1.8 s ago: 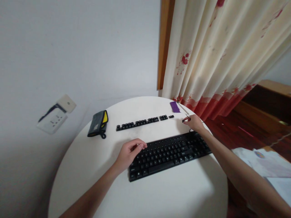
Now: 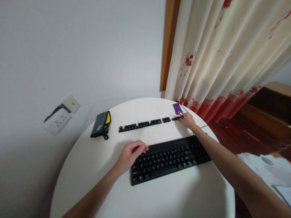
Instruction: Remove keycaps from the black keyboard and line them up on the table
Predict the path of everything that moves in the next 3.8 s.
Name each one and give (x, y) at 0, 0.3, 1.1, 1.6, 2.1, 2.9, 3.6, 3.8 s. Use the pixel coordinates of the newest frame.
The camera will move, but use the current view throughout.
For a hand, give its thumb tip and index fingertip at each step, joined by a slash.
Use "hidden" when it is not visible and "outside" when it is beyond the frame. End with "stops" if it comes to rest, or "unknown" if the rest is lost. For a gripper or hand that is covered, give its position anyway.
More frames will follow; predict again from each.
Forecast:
wire keycap puller with black handle: (181, 116) (183, 116) (222, 130) (214, 132) (218, 131) (214, 130) (161, 149) (161, 151)
black keycap: hidden hidden hidden hidden (213, 136) (203, 133) (149, 150) (149, 151)
left hand: (146, 146)/(148, 150) (145, 146)/(148, 150) (145, 146)/(147, 149) (146, 146)/(147, 149) (146, 146)/(147, 150) (146, 147)/(148, 149) (150, 156)/(151, 148) (150, 155)/(150, 148)
right hand: (179, 120)/(180, 119) (180, 118)/(181, 117) (218, 125)/(216, 133) (208, 130)/(210, 136) (214, 126)/(213, 135) (214, 122)/(211, 131) (155, 148)/(153, 151) (155, 152)/(152, 153)

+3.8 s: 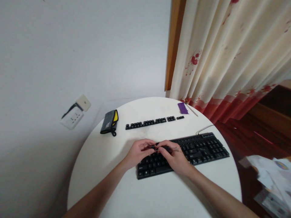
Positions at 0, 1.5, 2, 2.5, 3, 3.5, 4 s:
wire keycap puller with black handle: (165, 148) (169, 147) (164, 152) (191, 122) (193, 116) (190, 115) (189, 115)
black keycap: (154, 147) (158, 147) (156, 148) (183, 120) (188, 119) (186, 117) (185, 116)
left hand: (155, 151)/(155, 145) (154, 151)/(155, 148) (154, 152)/(154, 147) (149, 141)/(151, 145) stops
right hand: (160, 148)/(157, 149) (165, 144)/(162, 148) (159, 153)/(155, 148) (183, 123)/(183, 121) (190, 120)/(190, 118) (188, 119)/(188, 118) (187, 118)/(187, 117)

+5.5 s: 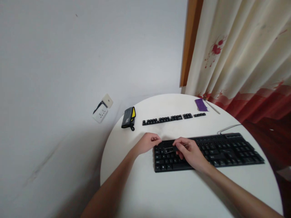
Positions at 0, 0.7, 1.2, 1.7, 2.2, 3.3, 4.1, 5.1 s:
wire keycap puller with black handle: (176, 148) (174, 149) (160, 149) (162, 148) (175, 142) stops
black keycap: hidden hidden hidden hidden (164, 143) (168, 144) (147, 129) (144, 128)
left hand: (162, 141)/(162, 145) (164, 139)/(164, 143) (162, 138)/(163, 143) (161, 139)/(163, 143) (163, 134)/(166, 137) (167, 144)/(169, 140) (148, 131)/(147, 128) (144, 130)/(142, 125)
right hand: (175, 143)/(173, 147) (168, 147)/(168, 151) (157, 148)/(156, 154) (161, 148)/(160, 153) (175, 137)/(172, 142) (174, 141)/(171, 146) (177, 136)/(173, 140) (176, 136)/(173, 141)

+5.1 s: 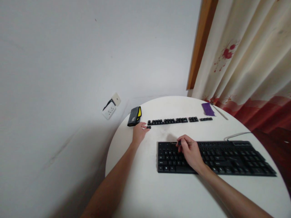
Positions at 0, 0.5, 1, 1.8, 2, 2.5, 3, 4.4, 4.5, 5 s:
wire keycap puller with black handle: (180, 143) (180, 143) (179, 143) (180, 143) (180, 143) (180, 143) (180, 143) (172, 147) (173, 147) (179, 144)
left hand: (149, 129)/(147, 125) (149, 129)/(146, 124) (149, 128)/(146, 123) (149, 128)/(146, 123) (149, 128)/(146, 123) (149, 128)/(146, 123) (149, 128)/(146, 123) (166, 141)/(169, 142) (166, 141)/(169, 142) (168, 137)/(172, 138)
right hand: (181, 138)/(177, 142) (180, 139)/(177, 142) (180, 139)/(177, 143) (180, 139)/(177, 142) (180, 139)/(177, 142) (180, 139)/(177, 143) (181, 139)/(177, 142) (169, 144)/(168, 152) (171, 143)/(169, 151) (180, 138)/(175, 144)

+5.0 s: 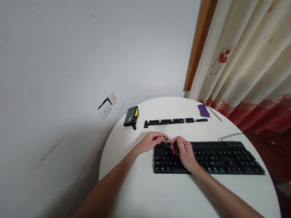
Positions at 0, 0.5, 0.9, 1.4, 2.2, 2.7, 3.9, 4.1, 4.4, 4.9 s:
wire keycap puller with black handle: (176, 145) (177, 143) (179, 140) (179, 141) stops
black keycap: (166, 144) (167, 142) (163, 135) (150, 129) (149, 127) stops
left hand: (165, 138)/(169, 138) (168, 147)/(169, 141) (165, 137)/(165, 135) (152, 130)/(151, 129) (149, 129)/(145, 119) (149, 128)/(144, 118) (148, 128)/(142, 119) stops
right hand: (177, 138)/(171, 145) (179, 137)/(172, 143) (183, 134)/(176, 140) (182, 135)/(176, 141) stops

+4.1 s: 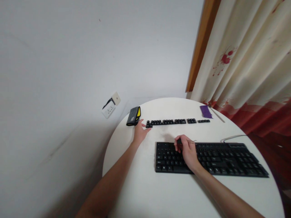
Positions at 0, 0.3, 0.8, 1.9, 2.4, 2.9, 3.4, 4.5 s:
wire keycap puller with black handle: (180, 142) (179, 142) (179, 142) (177, 146) (173, 145) (170, 147) (174, 147) (177, 146)
left hand: (150, 128)/(144, 120) (150, 128)/(144, 119) (149, 128)/(144, 120) (150, 126)/(146, 119) (165, 143)/(169, 143) (167, 146)/(169, 148) (166, 145)/(169, 147) (169, 143)/(170, 146)
right hand: (181, 136)/(176, 141) (181, 136)/(176, 141) (181, 136)/(176, 141) (179, 139)/(174, 146) (171, 144)/(170, 152) (169, 146)/(166, 150) (172, 145)/(170, 151) (176, 140)/(174, 147)

